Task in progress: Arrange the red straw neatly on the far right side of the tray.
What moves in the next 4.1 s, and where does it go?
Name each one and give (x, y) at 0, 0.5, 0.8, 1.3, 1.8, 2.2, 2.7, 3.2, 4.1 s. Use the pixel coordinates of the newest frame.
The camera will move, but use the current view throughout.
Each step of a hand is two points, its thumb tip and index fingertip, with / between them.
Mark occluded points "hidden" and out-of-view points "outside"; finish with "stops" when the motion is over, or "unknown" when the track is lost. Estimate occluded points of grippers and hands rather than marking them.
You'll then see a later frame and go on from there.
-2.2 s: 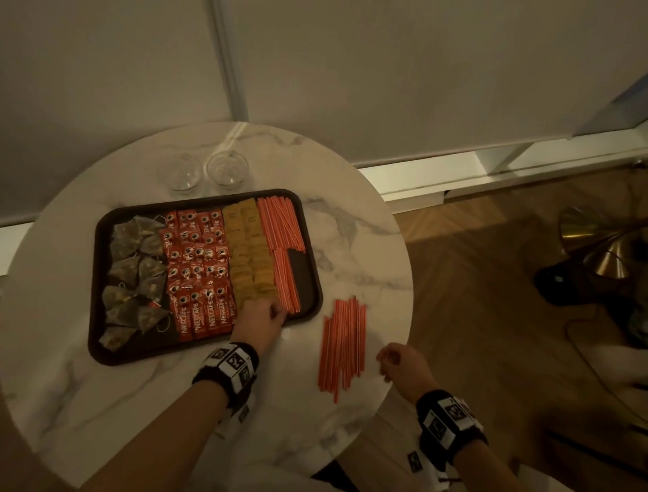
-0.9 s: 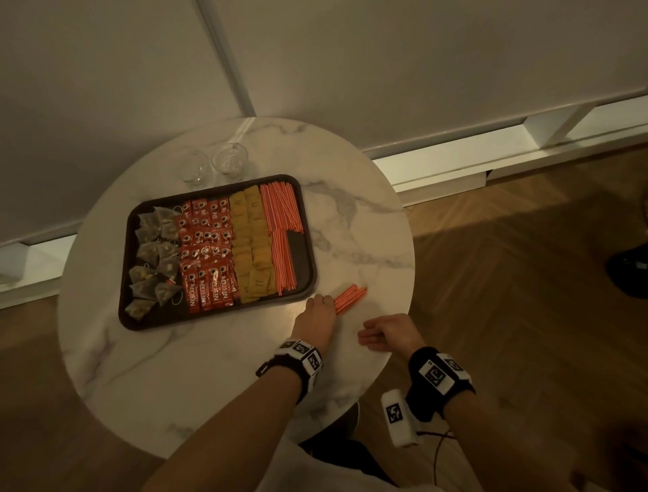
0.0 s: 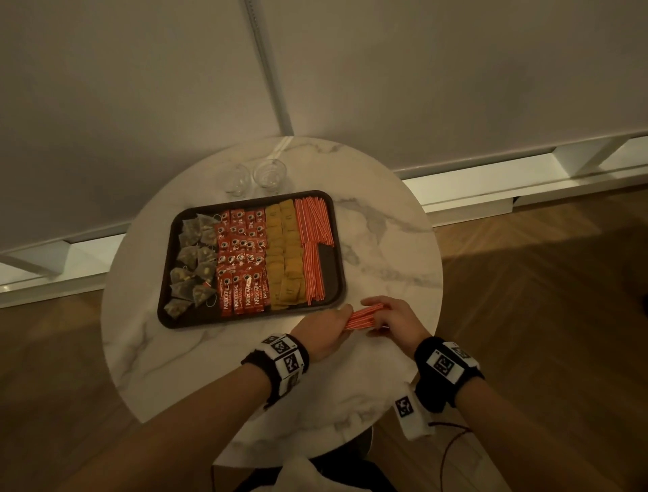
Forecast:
bundle of red straws: (347, 324) (326, 290) (312, 285) (295, 269) (296, 263) (293, 268) (306, 244) (289, 266) (304, 282)
left hand: (352, 327)/(349, 321) (334, 301)/(331, 295) (311, 302)/(325, 264) (285, 239)/(296, 261) (299, 241)/(293, 262) (275, 251)/(275, 264) (280, 222)/(291, 232) (281, 245)/(291, 252) (312, 257)/(302, 271)
right hand: (378, 325)/(362, 307) (331, 294)/(334, 278) (313, 288)/(319, 272) (311, 296)/(320, 301) (295, 289)/(301, 286) (289, 257)/(295, 270) (321, 212)/(319, 228) (275, 250)/(293, 261) (300, 296)/(305, 303)

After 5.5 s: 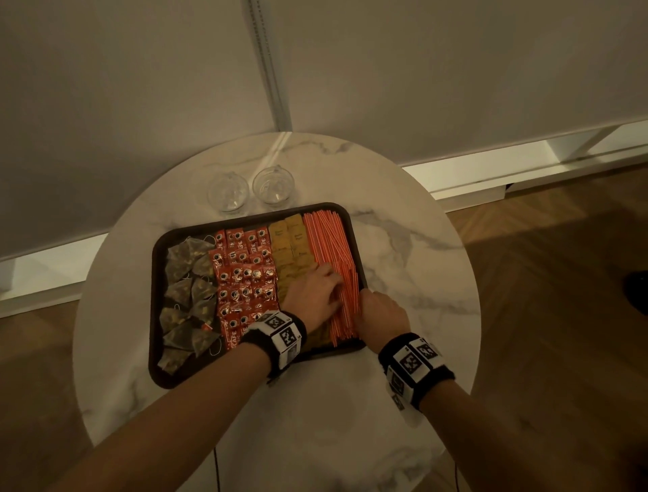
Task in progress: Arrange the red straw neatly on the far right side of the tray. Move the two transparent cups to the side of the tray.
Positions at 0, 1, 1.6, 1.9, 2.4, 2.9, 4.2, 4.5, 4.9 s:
transparent glass cup: (227, 192) (227, 192) (227, 192) (227, 192) (235, 189) (259, 157) (387, 249) (386, 241) (379, 241)
left hand: (343, 298)/(344, 278) (353, 302)/(354, 266) (337, 265)/(346, 244) (309, 227)/(317, 210) (254, 207)/(228, 175) (271, 185)/(260, 127) (381, 265)/(402, 227) (379, 255)/(396, 216) (303, 200)/(266, 166)
right hand: (357, 305)/(361, 306) (365, 317)/(362, 308) (415, 294)/(400, 339) stops

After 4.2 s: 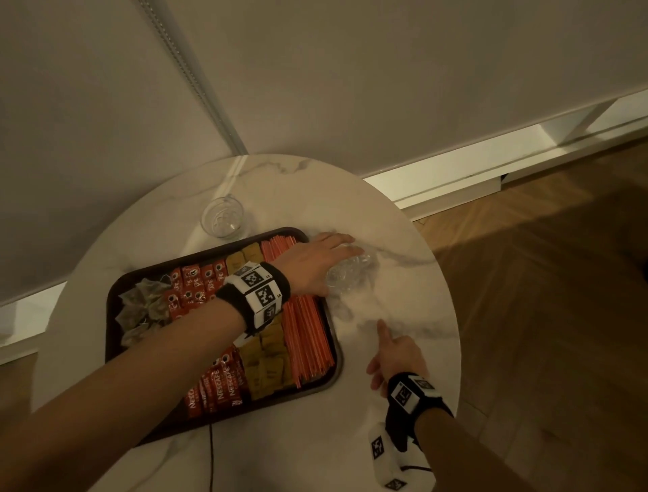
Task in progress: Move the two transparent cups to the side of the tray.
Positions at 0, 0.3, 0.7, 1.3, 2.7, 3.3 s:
transparent glass cup: (350, 274) (346, 266) (339, 267) stops
transparent glass cup: (223, 217) (223, 217) (228, 212) (202, 362) (363, 329) (351, 315)
left hand: (341, 294)/(362, 249) (335, 285)/(351, 239) (257, 230)/(216, 197) (233, 372)/(204, 316) (281, 476)/(283, 440) (281, 475)/(285, 448)
right hand: (382, 320)/(370, 373) (382, 319)/(372, 372) (384, 320)/(373, 373) (375, 333)/(367, 380) (377, 335)/(382, 330) (365, 322)/(373, 316)

